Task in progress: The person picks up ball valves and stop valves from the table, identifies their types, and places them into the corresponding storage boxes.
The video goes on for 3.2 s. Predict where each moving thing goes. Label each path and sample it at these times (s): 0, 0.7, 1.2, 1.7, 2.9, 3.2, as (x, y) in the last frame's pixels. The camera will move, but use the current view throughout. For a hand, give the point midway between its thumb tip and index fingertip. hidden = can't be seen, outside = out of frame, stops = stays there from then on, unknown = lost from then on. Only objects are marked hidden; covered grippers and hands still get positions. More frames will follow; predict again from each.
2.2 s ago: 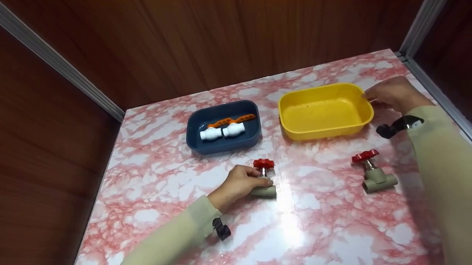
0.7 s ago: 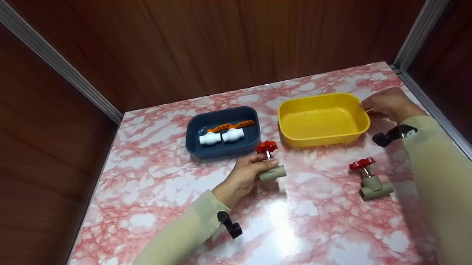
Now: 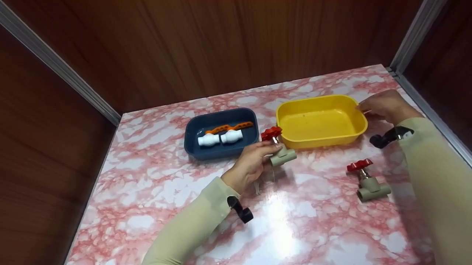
beige stop valve with red handwheel: (279, 148) (281, 141) (285, 133) (288, 127) (299, 115) (299, 113)
left hand: (284, 144) (287, 134) (292, 127) (296, 121) (307, 109) (307, 108)

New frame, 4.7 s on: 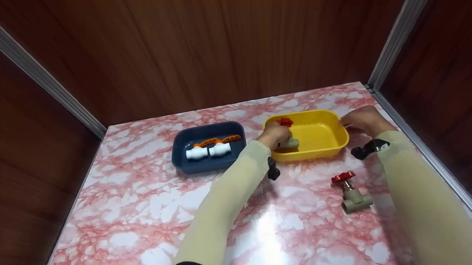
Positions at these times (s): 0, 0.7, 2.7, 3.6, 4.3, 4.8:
left hand: (291, 132) (291, 136) (268, 131) stops

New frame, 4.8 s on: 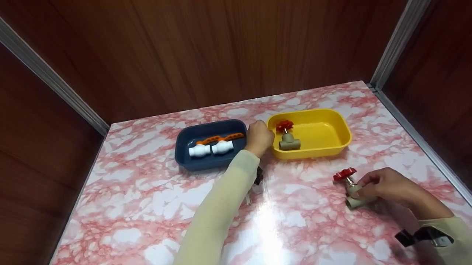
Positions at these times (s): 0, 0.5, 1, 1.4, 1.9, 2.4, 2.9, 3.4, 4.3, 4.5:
beige stop valve with red handwheel: (353, 189) (356, 183) (354, 170) (354, 161) (347, 144) (341, 133) (334, 126) (327, 121) (313, 127) (312, 128)
right hand: (358, 189) (359, 181) (362, 168) (358, 160) (353, 142) (345, 131) (337, 125) (328, 120) (321, 124) (319, 124)

